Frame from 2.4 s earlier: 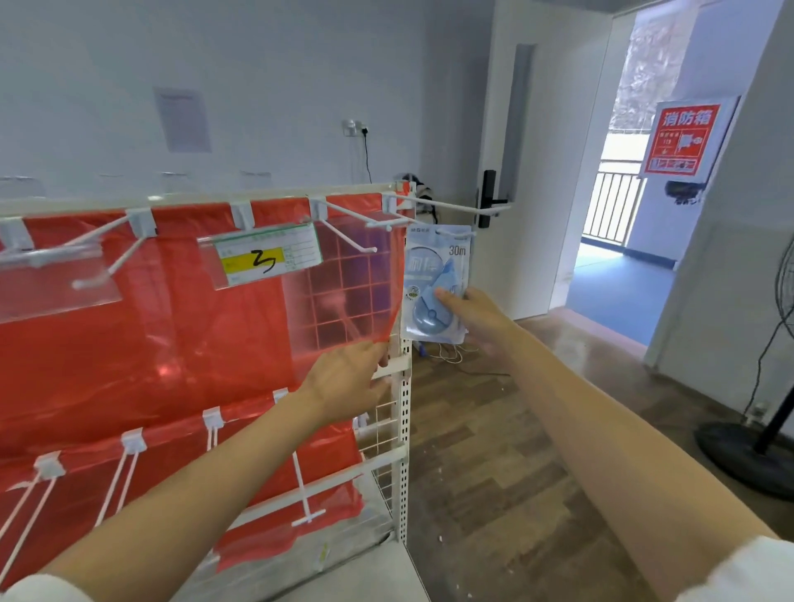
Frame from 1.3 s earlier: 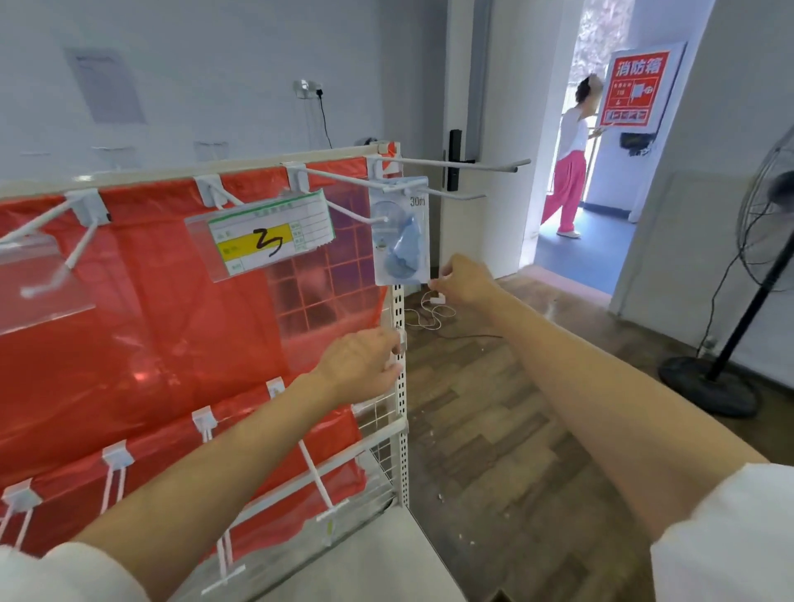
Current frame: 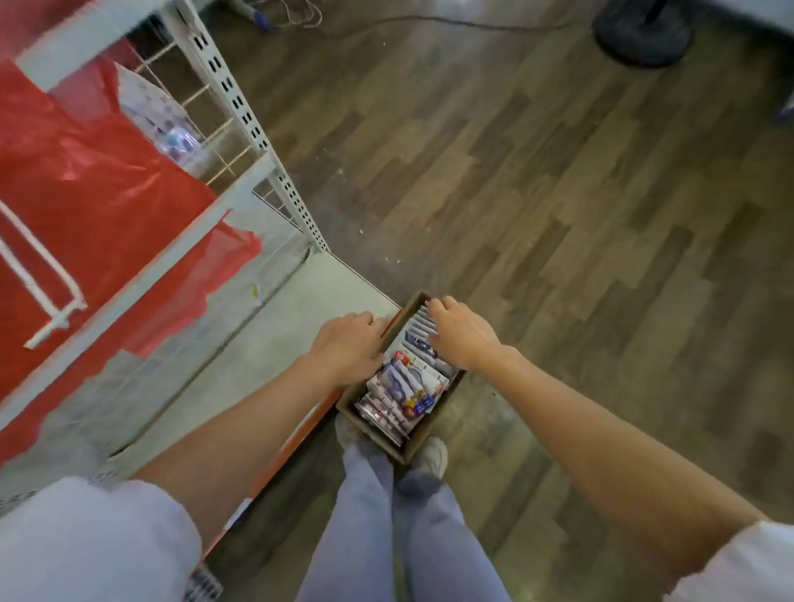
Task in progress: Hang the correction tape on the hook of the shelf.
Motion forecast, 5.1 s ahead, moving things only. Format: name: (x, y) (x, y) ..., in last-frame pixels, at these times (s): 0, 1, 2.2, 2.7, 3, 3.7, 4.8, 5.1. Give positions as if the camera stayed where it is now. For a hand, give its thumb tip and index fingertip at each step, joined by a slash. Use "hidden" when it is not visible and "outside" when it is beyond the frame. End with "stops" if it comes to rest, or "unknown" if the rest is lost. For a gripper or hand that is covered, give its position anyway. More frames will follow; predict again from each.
dark blue 36 correction tape pack: (397, 385) (397, 385) (378, 299) (277, 203) (238, 160) outside hidden hidden
dark blue 36 correction tape pack: (408, 375) (403, 376) (416, 303) (371, 186) (306, 89) outside hidden hidden
left hand: (388, 341)/(385, 317) (386, 388)/(383, 378) (388, 300)/(349, 283) (279, 218)/(275, 191) (251, 178)/(237, 146) outside unknown
right hand: (431, 326)/(432, 310) (411, 391)/(421, 379) (399, 317)/(404, 301) (391, 180)/(393, 184) (332, 115)/(349, 137) outside unknown

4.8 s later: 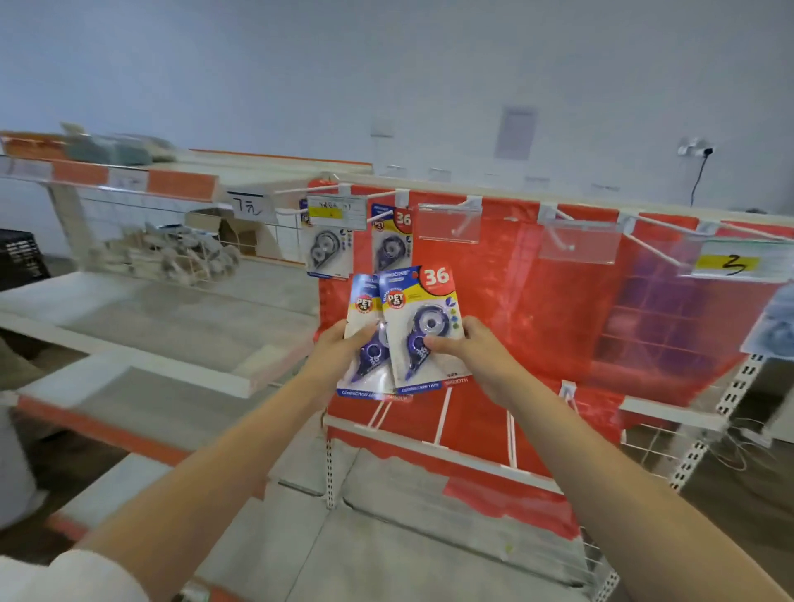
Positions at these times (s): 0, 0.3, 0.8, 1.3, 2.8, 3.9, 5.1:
dark blue 36 correction tape pack: (424, 328) (410, 319) (362, 281) (338, 275) (374, 256) (377, 249) hidden
dark blue 36 correction tape pack: (366, 338) (339, 331) (308, 323) (300, 307) (318, 302) (333, 299) (370, 276)
left hand: (376, 326)/(381, 330) (329, 319)/(336, 320) (296, 309)/(302, 314) (285, 293)/(294, 296) (307, 288)/(310, 288) (322, 282)/(326, 284) (335, 311)/(335, 313)
right hand: (420, 340)/(436, 330) (406, 326)/(422, 315) (368, 290)/(379, 277) (348, 271)/(359, 263) (376, 264)/(390, 260) (348, 325)/(340, 298) (362, 273)/(370, 264)

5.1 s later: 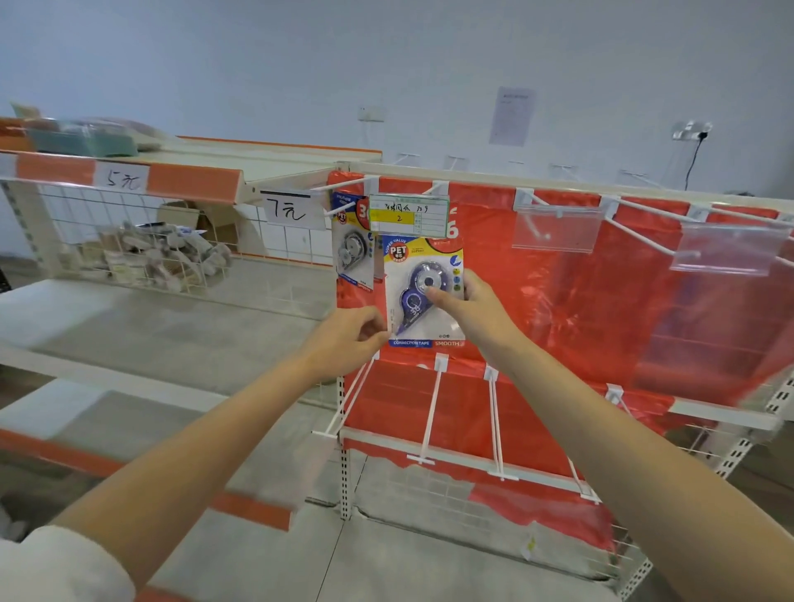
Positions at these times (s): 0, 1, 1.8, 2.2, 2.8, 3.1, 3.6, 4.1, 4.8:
dark blue 36 correction tape pack: (424, 285) (423, 263) (431, 261) stops
left hand: (388, 330)/(386, 331) (365, 340)/(363, 339) (507, 416)/(505, 410) (669, 508)/(661, 490) outside outside outside outside outside
right hand: (423, 285)/(427, 273) (428, 281)/(437, 281) (562, 376)/(569, 343) (746, 457)/(743, 434) outside outside outside outside outside

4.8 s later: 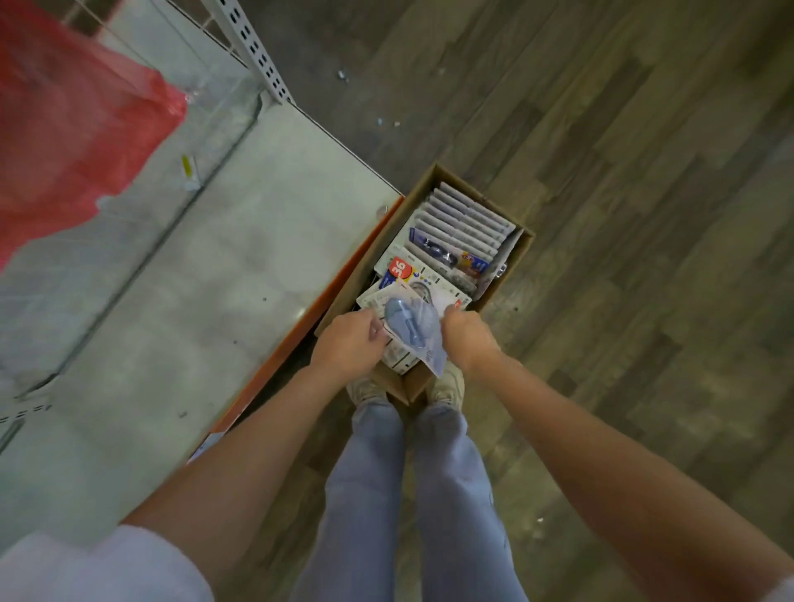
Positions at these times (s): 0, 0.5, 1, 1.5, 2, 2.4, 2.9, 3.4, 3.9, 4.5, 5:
light blue correction tape pack: (412, 325) (449, 324) hidden hidden hidden hidden hidden hidden hidden hidden hidden
left hand: (383, 326)/(381, 329) (358, 236)/(355, 203) unknown
right hand: (458, 329)/(452, 320) (501, 203)/(469, 207) unknown

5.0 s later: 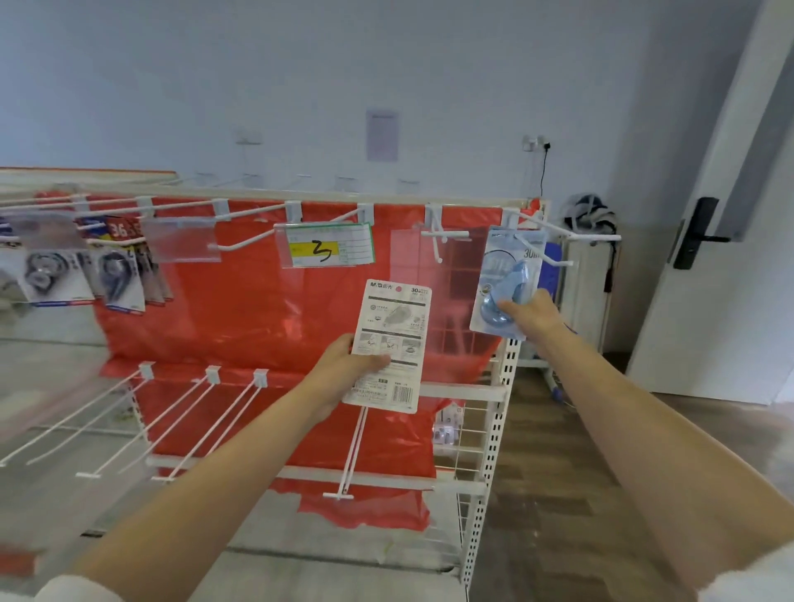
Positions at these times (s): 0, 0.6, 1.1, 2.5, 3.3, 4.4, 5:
pink correction tape pack: (388, 346) (430, 353) (439, 354) (445, 326) (438, 283) (438, 272) (438, 272)
left hand: (389, 363)/(381, 344) (425, 362)/(421, 349) (434, 364)/(427, 354) (390, 395)/(395, 398) (371, 347)/(376, 347) (458, 408)/(463, 409) outside
right hand: (495, 304)/(513, 301) (457, 335)/(433, 359) (444, 365)/(437, 356) (435, 350)/(448, 338) (427, 296)/(443, 301) (486, 359)/(492, 346) (557, 584)/(570, 571)

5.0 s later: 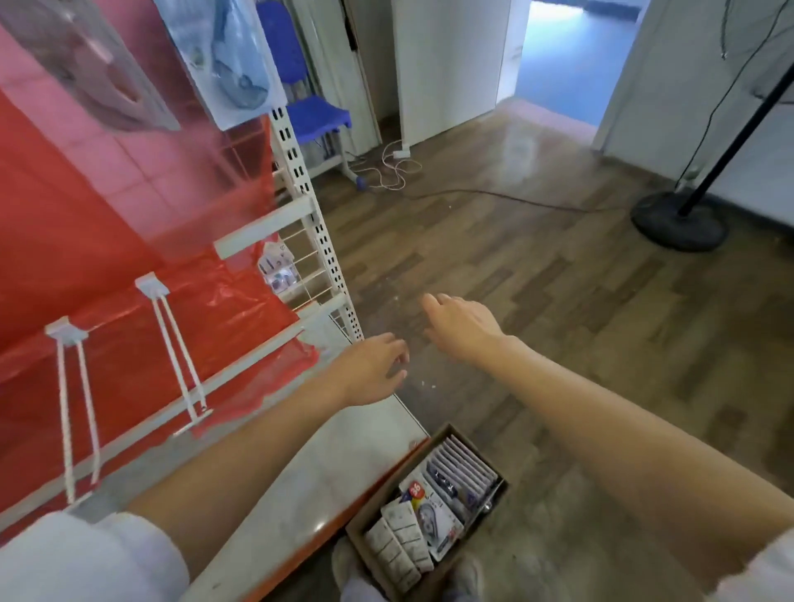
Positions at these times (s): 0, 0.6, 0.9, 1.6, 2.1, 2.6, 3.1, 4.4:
white-backed correction tape pack: (408, 531) (408, 531) (408, 531) (408, 531) (400, 530) (405, 520) (437, 498) (401, 331)
white-backed correction tape pack: hidden hidden hidden hidden hidden hidden (445, 464) (381, 265)
left hand: (408, 365)/(407, 358) (436, 456)/(437, 447) (428, 497)/(429, 489) (397, 504)/(399, 497) (384, 525)/(392, 515) (395, 517)/(396, 515) (425, 461)/(420, 457) (366, 290)/(358, 276)
right hand: (427, 324)/(431, 308) (459, 449)/(462, 439) (452, 503)/(457, 493) (430, 518)/(437, 509) (411, 543)/(414, 531) (417, 534)/(417, 527) (459, 484)/(459, 484) (410, 267)/(403, 274)

